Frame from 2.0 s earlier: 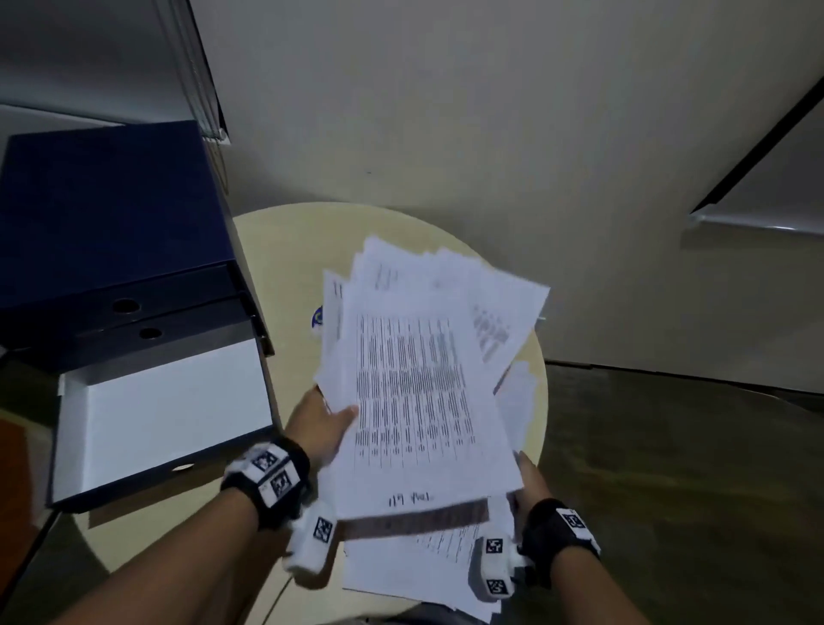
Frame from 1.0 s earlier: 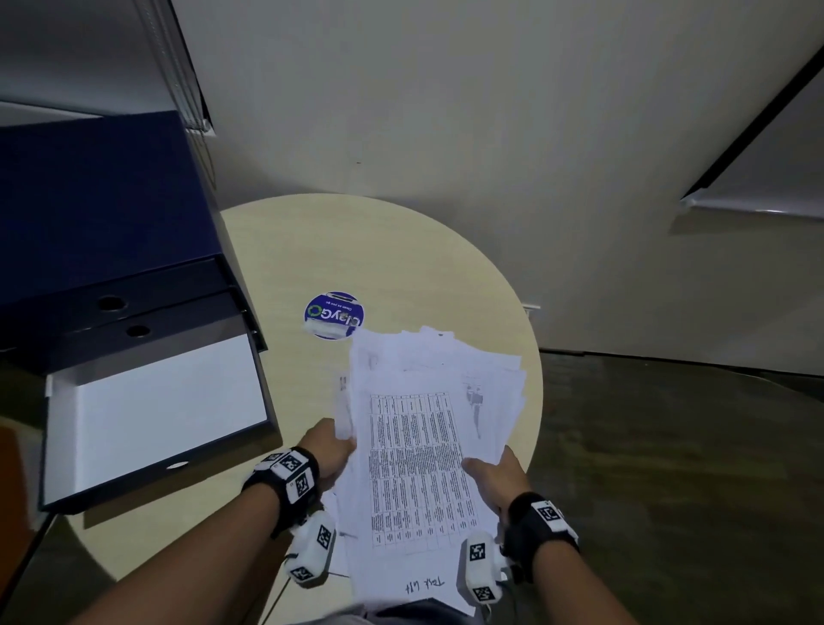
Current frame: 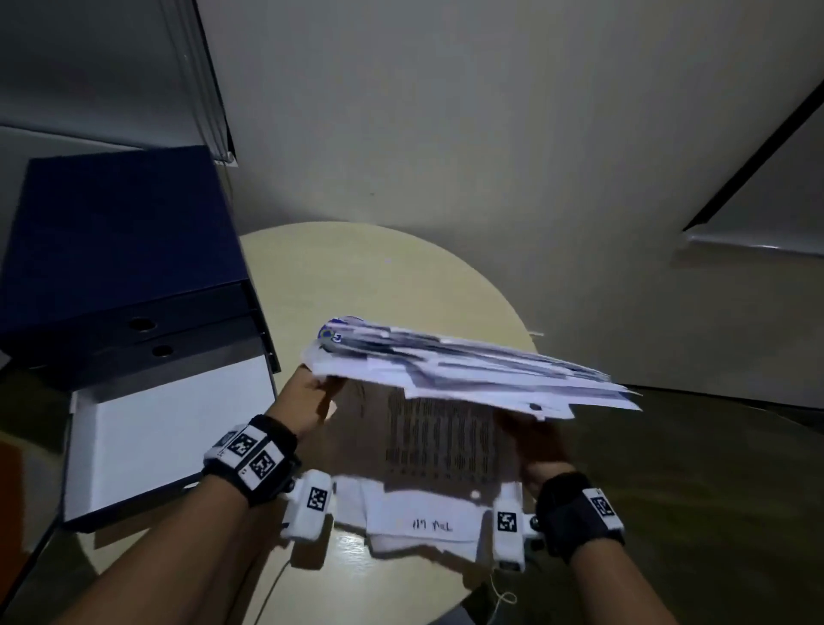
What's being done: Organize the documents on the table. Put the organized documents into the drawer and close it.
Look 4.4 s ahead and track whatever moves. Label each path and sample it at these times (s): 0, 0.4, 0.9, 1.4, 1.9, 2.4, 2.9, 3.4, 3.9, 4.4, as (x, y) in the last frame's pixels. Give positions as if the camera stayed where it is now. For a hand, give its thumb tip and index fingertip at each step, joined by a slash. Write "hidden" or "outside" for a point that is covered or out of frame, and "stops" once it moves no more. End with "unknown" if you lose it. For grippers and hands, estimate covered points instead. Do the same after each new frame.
stack of white printed papers: (440, 425) (423, 474) (418, 486) (454, 340) (437, 370) (424, 369) (423, 360) (423, 368) (423, 371) (421, 362)
left hand: (359, 370)/(364, 358) (355, 403)/(356, 416) (362, 408)/(354, 438) (383, 366)/(374, 338) (363, 387)/(365, 337) (363, 376)/(365, 329) (359, 367)/(354, 319) (363, 353)/(356, 314) (367, 364)/(350, 315) (371, 349)/(352, 300)
right hand: (498, 414)/(496, 415) (463, 474)/(467, 444) (469, 488)/(470, 487) (491, 397)/(496, 380) (483, 408)/(494, 382) (482, 399)/(478, 366) (476, 389)/(485, 360) (477, 388)/(478, 364) (476, 386)/(496, 350) (473, 377)/(486, 338)

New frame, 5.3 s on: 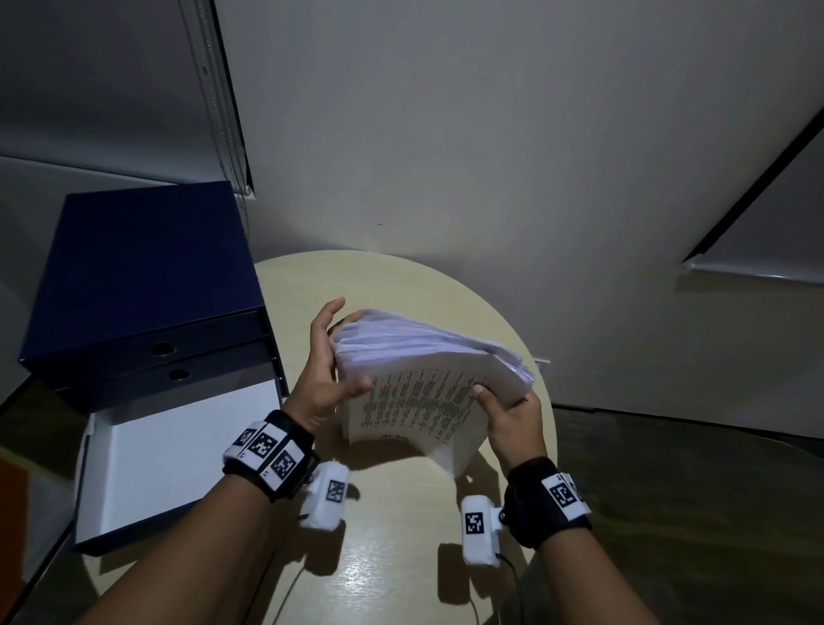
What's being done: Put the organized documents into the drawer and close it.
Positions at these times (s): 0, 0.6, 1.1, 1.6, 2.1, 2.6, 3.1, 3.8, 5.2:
stack of white printed papers: (427, 389) (434, 388) (456, 396) (449, 423) (448, 425) (449, 427) (448, 429) (449, 429) (444, 442)
left hand: (378, 370)/(343, 304) (387, 349)/(395, 336) (368, 382)/(361, 346) (363, 416)/(363, 389) (359, 368)/(364, 375) (364, 370)/(365, 374) (356, 369)/(361, 374) (357, 370)/(366, 377) (346, 438)/(349, 416)
right hand: (475, 389)/(486, 373) (470, 350)/(476, 310) (533, 405)/(538, 397) (515, 453)/(526, 439) (546, 410)/(540, 424) (541, 414)/(547, 417) (544, 418)/(550, 424) (551, 425)/(554, 418) (523, 475)/(522, 444)

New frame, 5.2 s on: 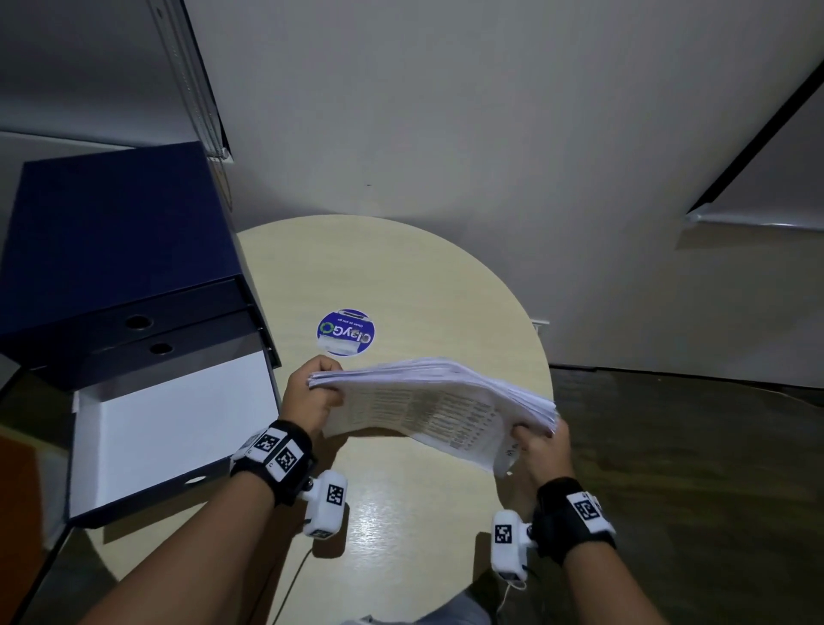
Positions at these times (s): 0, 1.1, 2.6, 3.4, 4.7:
stack of white printed papers: (435, 407) (434, 416) (423, 391) (410, 369) (401, 361)
left hand: (335, 407)/(337, 385) (352, 427)/(327, 356) (383, 353)/(401, 340) (365, 355)/(343, 321) (325, 340)/(308, 285)
right hand: (517, 436)/(515, 406) (507, 428)/(538, 394) (449, 366)/(445, 318) (469, 371)/(478, 347) (463, 367)/(467, 338)

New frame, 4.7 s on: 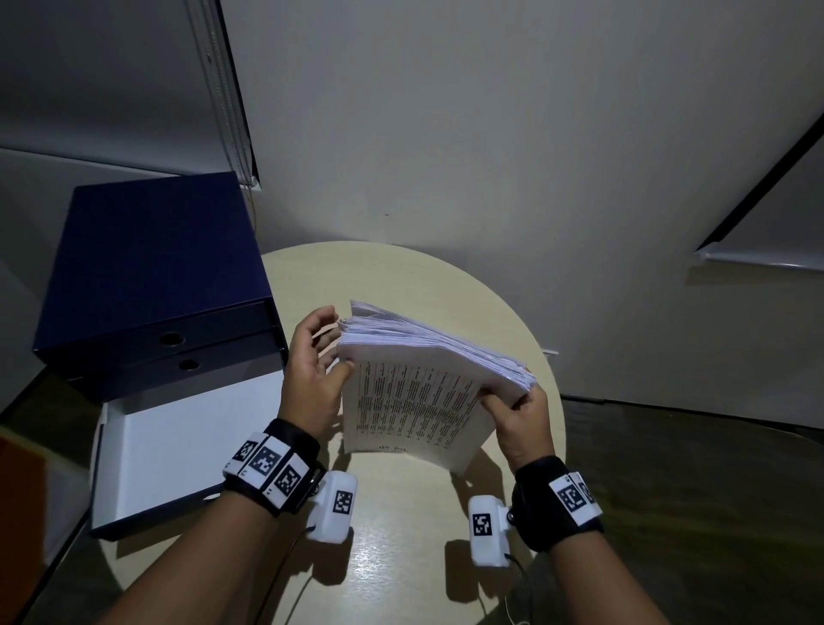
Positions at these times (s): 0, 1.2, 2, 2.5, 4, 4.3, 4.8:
stack of white printed papers: (422, 387) (463, 402) (436, 415) (436, 416) (436, 418) (435, 418) (429, 416)
left hand: (351, 363)/(337, 311) (373, 395)/(374, 378) (355, 393)/(351, 376) (354, 370)/(356, 377) (351, 376)/(353, 376) (349, 373)/(352, 372) (344, 369)/(345, 370)
right hand: (481, 395)/(485, 366) (540, 391)/(542, 368) (507, 440)/(519, 419) (533, 403)/(533, 412) (535, 420)/(527, 402) (534, 416)/(526, 391) (524, 421)/(522, 405)

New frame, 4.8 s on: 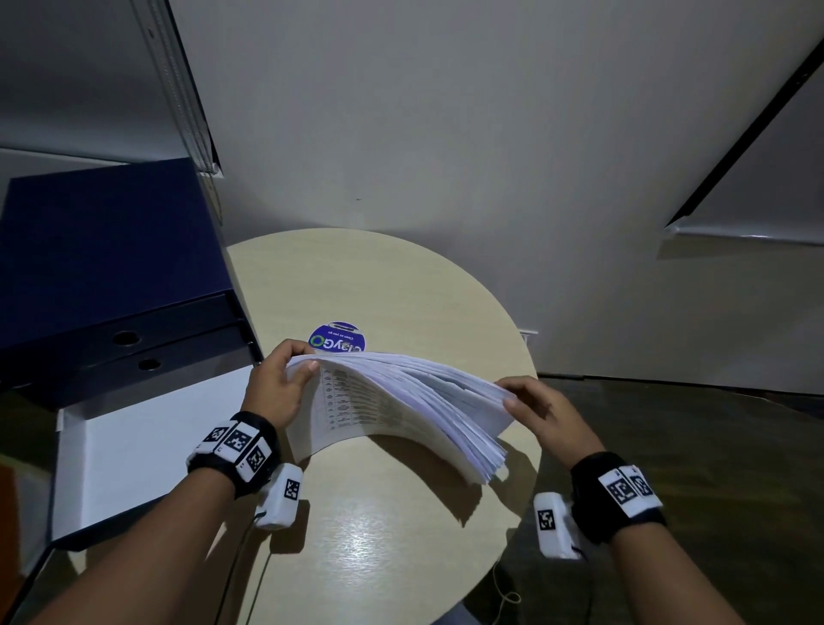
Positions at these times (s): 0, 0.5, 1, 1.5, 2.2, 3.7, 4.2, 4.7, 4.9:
stack of white printed papers: (402, 403) (390, 402) (411, 385) (412, 409) (408, 405) (406, 387) (392, 380) (381, 393) (378, 395)
left hand: (313, 360)/(314, 361) (319, 338)/(322, 334) (317, 351)/(324, 346) (324, 378)/(329, 373) (312, 352)/(320, 360) (380, 345)/(382, 333) (330, 337)/(334, 324) (320, 329)/(316, 322) (306, 315)/(314, 325)
right hand: (496, 402)/(495, 387) (447, 521)/(495, 392) (506, 391)/(511, 383) (496, 425)/(505, 400) (516, 389)/(509, 387) (438, 357)/(432, 350) (450, 362)/(455, 338) (442, 347)/(460, 330) (455, 329)/(454, 338)

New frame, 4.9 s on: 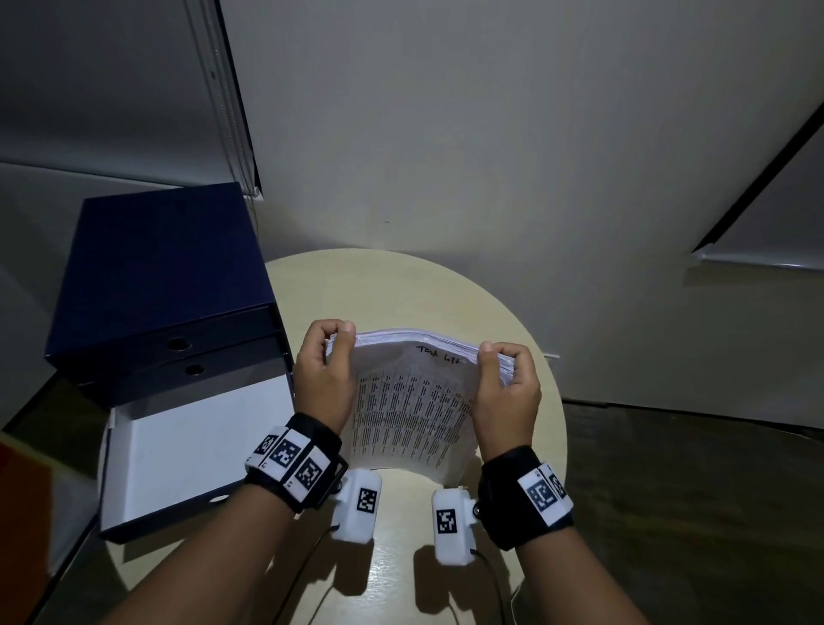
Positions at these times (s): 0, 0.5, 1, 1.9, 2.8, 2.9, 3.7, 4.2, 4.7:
stack of white printed papers: (412, 405) (412, 402) (424, 403) (420, 406) (414, 408) (415, 406) (422, 397) (422, 394) (424, 389)
left hand: (347, 326)/(354, 336) (368, 376)/(356, 348) (376, 394)/(363, 367) (379, 381)/(368, 345) (372, 385)/(371, 352) (367, 387)/(368, 352) (378, 358)/(366, 343) (357, 329)/(369, 335) (379, 362)/(361, 327)
right hand: (487, 344)/(485, 353) (465, 390)/(478, 366) (473, 405)/(486, 375) (478, 378)/(517, 334) (454, 388)/(452, 330) (479, 373)/(480, 322) (475, 376)/(501, 356) (504, 348)/(493, 356) (480, 371)/(502, 342)

